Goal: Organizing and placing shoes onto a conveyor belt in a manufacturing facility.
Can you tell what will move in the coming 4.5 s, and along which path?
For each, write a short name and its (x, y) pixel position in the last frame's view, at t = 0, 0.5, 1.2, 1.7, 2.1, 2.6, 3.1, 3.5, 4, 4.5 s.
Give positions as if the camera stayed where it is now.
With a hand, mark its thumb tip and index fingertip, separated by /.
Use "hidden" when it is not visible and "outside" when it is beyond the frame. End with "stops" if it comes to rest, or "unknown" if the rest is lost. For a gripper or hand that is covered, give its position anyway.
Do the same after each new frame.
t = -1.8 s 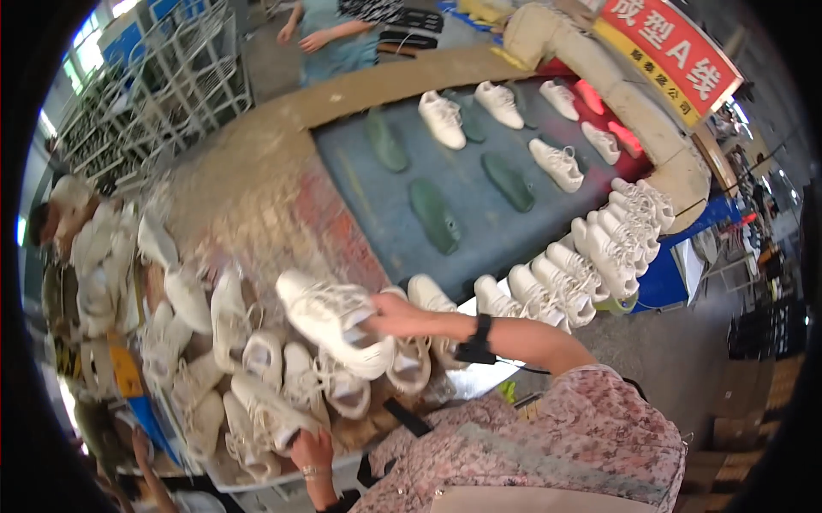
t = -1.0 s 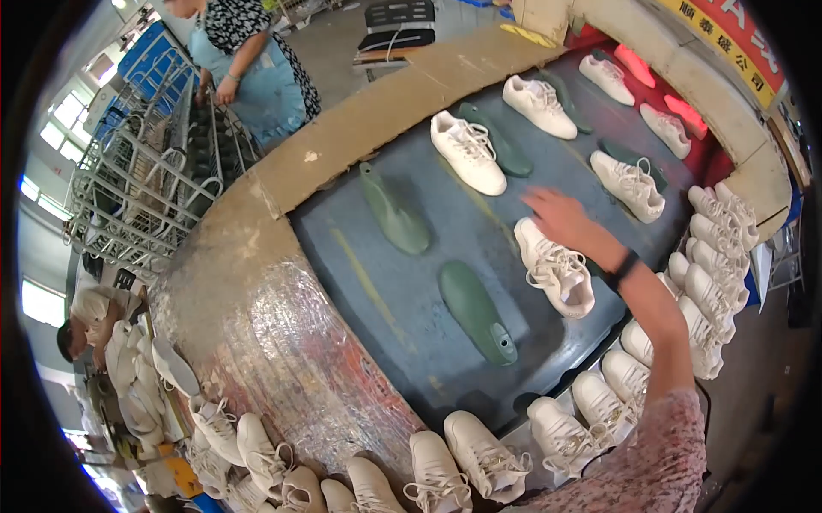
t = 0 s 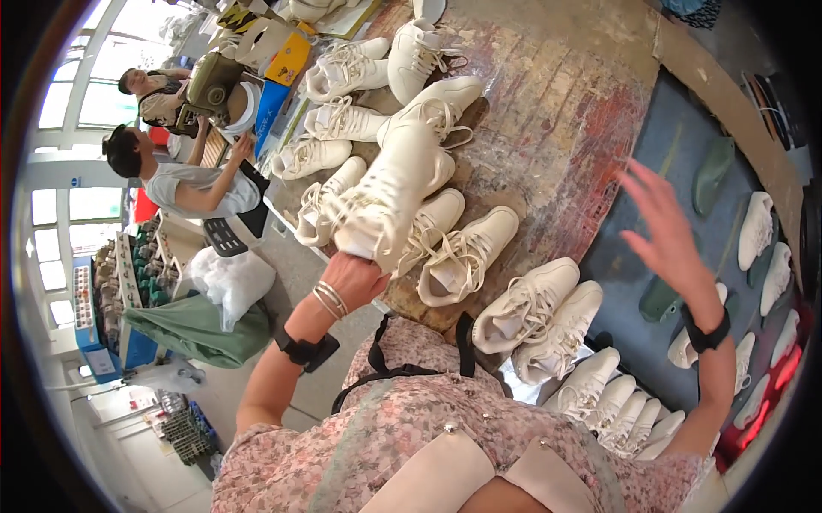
white lace-up sneaker: (392, 186) (526, 228) (645, 238) (702, 210) (675, 167) (691, 178) (683, 276) (670, 260) (682, 280) (694, 290)
left hand: (385, 275)/(373, 271) (452, 233)/(471, 217) (611, 310)/(622, 291) (525, 287)/(540, 273) (476, 275)/(483, 265) (488, 269)/(496, 262) (470, 287)/(477, 282) unknown
right hand: (633, 235)/(627, 177) (585, 285)/(596, 230) (644, 269)/(645, 251) (662, 220)/(656, 218) (664, 202)/(689, 196) (682, 220)/(696, 212) (677, 267)/(689, 242) (628, 270)/(645, 233) (674, 285)/(702, 284) (484, 127)/(499, 111)

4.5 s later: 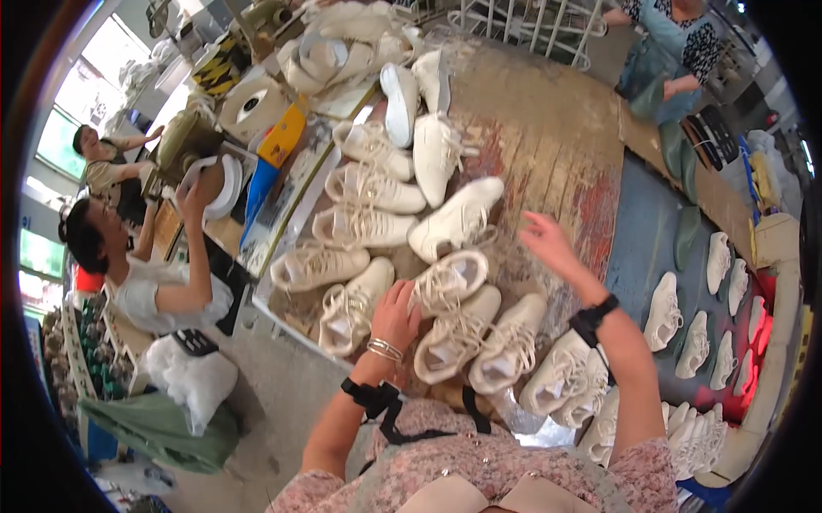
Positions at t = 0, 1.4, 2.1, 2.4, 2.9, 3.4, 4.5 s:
white lace-up sneaker: (434, 156) (454, 199) (441, 237) (439, 232) (434, 239) (414, 230) (425, 225)
white lace-up sneaker: (456, 218) (555, 259) stops
white lace-up sneaker: (398, 103) (398, 103) (398, 103) (398, 103) (396, 114) (670, 212) (705, 259)
left hand: (419, 308)/(415, 286) (432, 217)/(423, 202) (423, 246)/(419, 246) (419, 254)/(421, 254) (412, 266)/(415, 264) (381, 238)/(388, 235) (399, 249)/(399, 245)
right hand: (521, 233)/(525, 215) (569, 281)/(585, 255) (564, 266)/(561, 257) (468, 150)/(472, 151) (430, 131)/(432, 116) (664, 256)/(673, 234) (643, 325)/(643, 309)

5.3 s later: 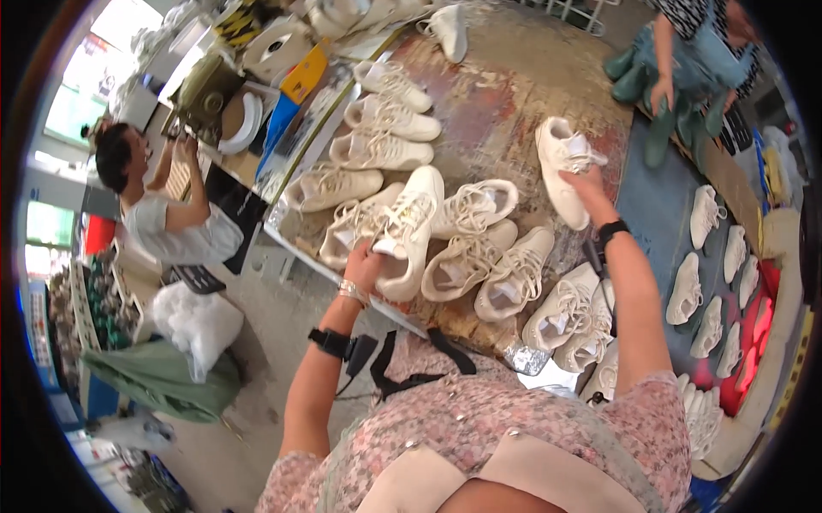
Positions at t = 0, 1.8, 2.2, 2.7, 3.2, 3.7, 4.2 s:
white lace-up sneaker: (408, 231) (450, 221) (449, 221) (529, 197) (633, 250) (627, 255) (650, 278)
white lace-up sneaker: (566, 169) (648, 163) (660, 171) (676, 187) stops
left hand: (381, 253)/(388, 245) (410, 244)/(408, 230) (410, 250)/(411, 234) (491, 220)/(492, 209) (529, 283)/(530, 278) (488, 282)/(488, 284) (489, 269)/(492, 260)
right hand: (557, 174)/(571, 159) (632, 167)/(648, 180) (641, 177)/(659, 191) (575, 298)/(585, 257) (632, 270)/(627, 266) (627, 278)/(619, 289) (550, 309)/(573, 292)

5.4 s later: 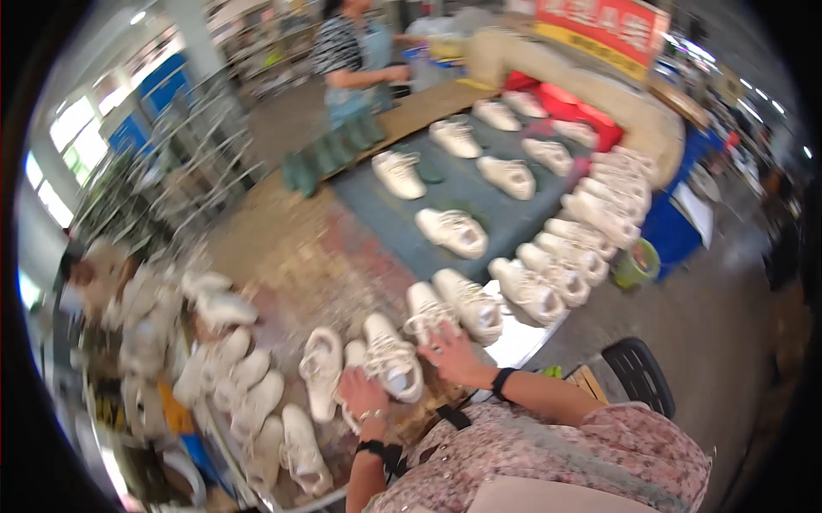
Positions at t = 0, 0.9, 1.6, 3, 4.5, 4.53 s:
left hand: (374, 381)/(360, 369) (394, 412)/(353, 407) (399, 413)/(356, 404) (397, 416)/(358, 399) (391, 416)/(360, 398) (391, 416)/(360, 398)
right hand: (443, 368)/(424, 345) (426, 344)/(414, 321) stops

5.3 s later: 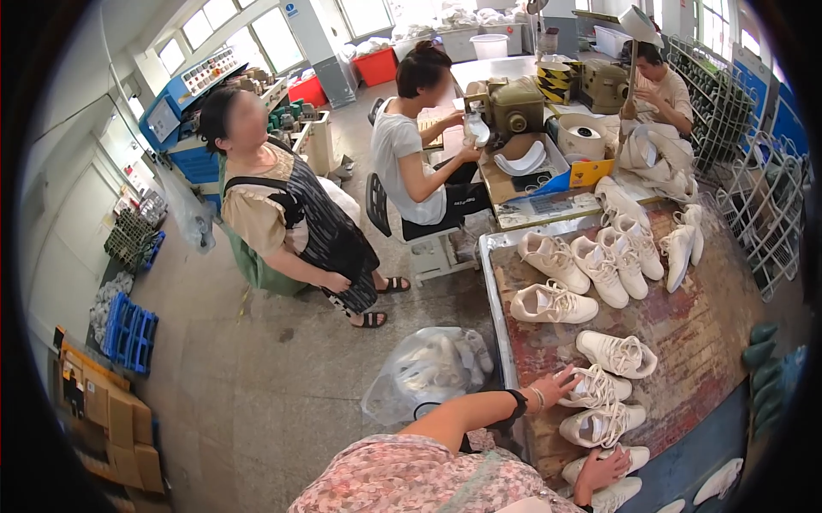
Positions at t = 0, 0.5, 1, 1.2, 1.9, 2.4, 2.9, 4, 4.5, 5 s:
left hand: (550, 392)/(580, 375) (553, 396)/(582, 370) (538, 424)/(550, 411) (539, 427)/(550, 416) (539, 425)/(545, 417) outside unknown
right hand: (600, 453)/(620, 450) (603, 449)/(622, 448) (598, 447)/(621, 447) (600, 449)/(621, 448) (604, 450)/(625, 447) (590, 443)/(612, 442) (617, 482)/(637, 468) (581, 473)/(620, 460) (586, 477)/(616, 464) (599, 471)/(616, 443)

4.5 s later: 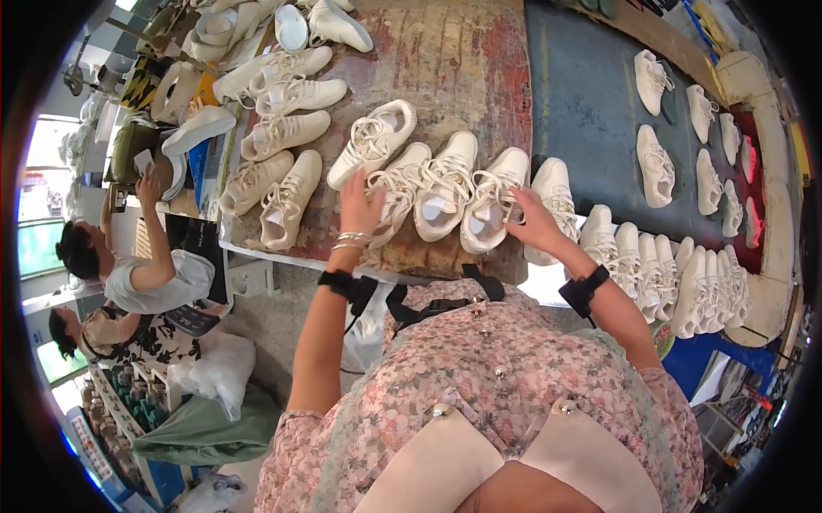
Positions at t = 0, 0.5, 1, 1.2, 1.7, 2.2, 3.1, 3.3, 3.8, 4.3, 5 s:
white lace-up sneaker: (340, 26) (340, 26) (340, 26) (340, 26) (340, 26) (340, 26) (340, 26) (340, 26) (360, 20) (590, 41) (592, 33)
white lace-up sneaker: (495, 199) (492, 200) (489, 222) (478, 235) (489, 227) (499, 227) stops
left hand: (387, 192)/(369, 171) (387, 219)/(356, 202) (385, 223)/(354, 205) (391, 223)/(357, 205) (397, 219)/(371, 201) (408, 213)/(375, 197) (341, 158)/(331, 145) (393, 146)/(376, 132) (400, 160)/(378, 137) (372, 149)/(350, 134) (371, 148)/(353, 128)
right hand: (507, 228)/(512, 187) (511, 208)/(483, 181) (512, 243)/(505, 218) (505, 256)/(496, 234) (499, 242)/(495, 236) (511, 246)/(496, 225) (472, 147)/(464, 124) (394, 64)/(398, 42) (383, 38)/(390, 30) (597, 76)/(589, 74) (618, 87)/(617, 87)

